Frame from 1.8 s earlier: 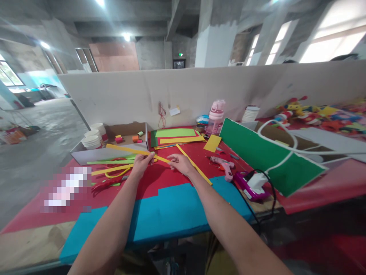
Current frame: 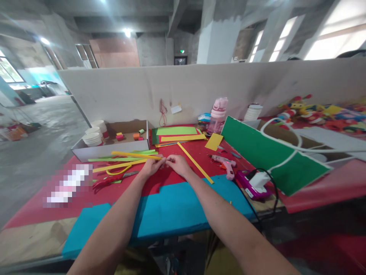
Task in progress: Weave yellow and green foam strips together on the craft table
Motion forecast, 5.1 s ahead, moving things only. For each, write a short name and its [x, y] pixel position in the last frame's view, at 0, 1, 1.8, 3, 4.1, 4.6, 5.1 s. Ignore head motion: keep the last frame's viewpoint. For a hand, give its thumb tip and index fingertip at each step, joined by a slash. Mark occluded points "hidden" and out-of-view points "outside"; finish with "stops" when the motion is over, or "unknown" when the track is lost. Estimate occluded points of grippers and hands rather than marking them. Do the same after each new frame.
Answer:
yellow foam strip: [141, 156] [137, 155] [171, 148] [173, 153] [177, 152] [165, 145] [173, 139]
yellow foam strip: [194, 162] [194, 162] [194, 162] [194, 162] [194, 162] [191, 158] [187, 153]
left hand: [168, 159]/[163, 166] [157, 154]/[155, 163] [169, 161]/[167, 162] [158, 162]/[157, 167] [156, 160]/[155, 166] [155, 156]/[156, 161] [162, 154]/[161, 158]
right hand: [165, 161]/[164, 164] [168, 162]/[168, 166] [169, 153]/[166, 154] [181, 145]/[180, 154] [209, 137]/[199, 138] [188, 155]/[190, 154] [185, 146]/[186, 148]

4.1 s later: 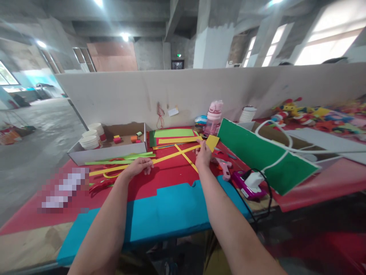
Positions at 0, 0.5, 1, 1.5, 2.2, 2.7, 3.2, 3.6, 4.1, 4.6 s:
yellow foam strip: [174, 154] [162, 148] [170, 141] [178, 154] [175, 160] [142, 158] stops
yellow foam strip: [191, 163] [189, 160] [184, 155] [176, 167] [174, 166] [150, 154] stops
light green foam strip: [119, 162] [119, 162] [119, 162] [118, 161] [119, 129] [109, 161] [170, 191] [168, 191] [173, 188] [168, 181]
left hand: [153, 162]/[152, 168] [153, 159]/[153, 164] [159, 157]/[158, 160] [148, 155]/[148, 157] [114, 124]/[112, 122] [75, 148]/[70, 149] [163, 156]/[160, 159] [159, 154]/[159, 162] [156, 153]/[158, 157] [152, 151]/[152, 155]
right hand: [205, 139]/[196, 140] [185, 157]/[187, 156] [182, 148]/[183, 150] [170, 157]/[169, 155] [171, 158]/[171, 155] [163, 154]/[159, 157] [165, 162]/[160, 169] [160, 162]/[159, 167] [158, 164]/[157, 169] [157, 166]/[157, 172]

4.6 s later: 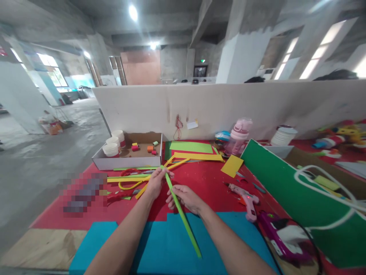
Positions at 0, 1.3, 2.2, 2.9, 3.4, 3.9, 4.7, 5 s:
yellow foam strip: [170, 167] [186, 168] [203, 220] stops
light green foam strip: [181, 213] [144, 211] [159, 227] stops
pink hot glue gun: [246, 198] [246, 198] [246, 198] [246, 198] [225, 196] [238, 213] stops
left hand: [167, 170]/[167, 173] [155, 165]/[155, 167] [178, 178]/[177, 181] stops
right hand: [171, 189]/[170, 194] [191, 152]/[191, 157] [205, 181]/[206, 183] [239, 192]/[240, 189] [224, 187]/[222, 173] [287, 219]/[290, 217] [225, 218]/[220, 214] [231, 221]/[227, 230]

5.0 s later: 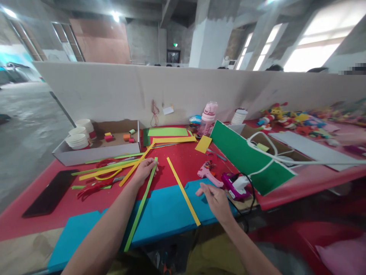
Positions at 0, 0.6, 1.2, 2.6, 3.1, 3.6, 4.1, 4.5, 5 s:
light green foam strip: [142, 202] [142, 202] [143, 202] [143, 200] [151, 199] [159, 198] [154, 221] [164, 259] [157, 205]
pink hot glue gun: [208, 175] [205, 172] [191, 155] [182, 162] [177, 166] [177, 166] [180, 163] [181, 164] [183, 156]
left hand: [158, 161]/[157, 165] [159, 161]/[157, 166] [158, 160]/[156, 166] [157, 158]/[155, 162] [166, 164]/[165, 162] [165, 164]/[164, 164] [167, 186]/[165, 188] [158, 258]/[166, 251] [160, 160]/[159, 165]
right hand: [202, 182]/[199, 191] [217, 179]/[210, 173] [196, 164]/[194, 157] [178, 170]/[180, 172] [173, 172]/[173, 166] [173, 172]/[172, 166] [177, 169]/[177, 164] [178, 171]/[180, 170] [179, 162]/[183, 168]

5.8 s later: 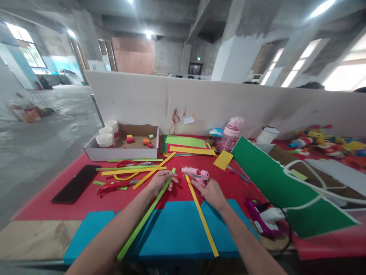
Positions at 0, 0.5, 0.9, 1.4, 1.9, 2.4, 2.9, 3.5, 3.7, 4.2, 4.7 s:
yellow foam strip: [199, 209] [199, 209] [199, 209] [199, 209] [199, 209] [199, 209] [199, 209] [199, 209] [199, 209] [199, 209] [190, 200]
pink hot glue gun: [196, 175] [193, 176] [191, 177] [191, 178] [190, 178] [191, 178] [198, 176] [209, 172] [214, 177] stops
left hand: [176, 172]/[176, 177] [178, 174]/[174, 178] [178, 174]/[175, 178] [177, 174]/[175, 178] [178, 174]/[175, 178] [178, 174]/[175, 178] [176, 173]/[175, 176] [175, 173]/[174, 176] [175, 173]/[175, 175] [171, 171]/[170, 173] [171, 167]/[168, 170]
right hand: [193, 180]/[193, 180] [190, 182]/[190, 179] [189, 183]/[188, 180] [189, 183]/[188, 178] [189, 183]/[189, 180] [189, 184]/[189, 181] [195, 180]/[196, 185] [214, 179]/[213, 173] [206, 179]/[205, 175] [185, 172]/[185, 173] [176, 171]/[175, 171]

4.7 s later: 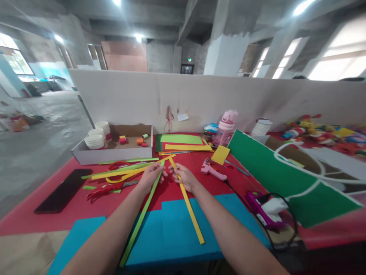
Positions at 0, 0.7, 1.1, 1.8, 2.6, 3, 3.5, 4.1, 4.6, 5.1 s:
yellow foam strip: [185, 196] [192, 199] [194, 201] [186, 201] [184, 203] [184, 202] [184, 203] [188, 183] [158, 140] [178, 152]
light green foam strip: [144, 210] [143, 213] [144, 217] [146, 219] [145, 219] [145, 219] [147, 220] [155, 216] [180, 191] [189, 161]
left hand: [166, 166]/[163, 169] [166, 167]/[162, 170] [170, 170]/[166, 173] [170, 170]/[167, 172] [172, 172]/[169, 174] [172, 171]/[169, 174] [173, 172]/[170, 174] [158, 163]/[155, 165] [149, 159]/[148, 160] [162, 167]/[162, 166]
right hand: [171, 169]/[171, 169] [175, 162]/[174, 170] [173, 166]/[173, 169] [169, 168]/[174, 172] [169, 168]/[173, 173] [168, 168]/[173, 173] [169, 169]/[171, 171] [182, 157]/[174, 162] [158, 194]/[156, 187] [168, 168]/[165, 171]

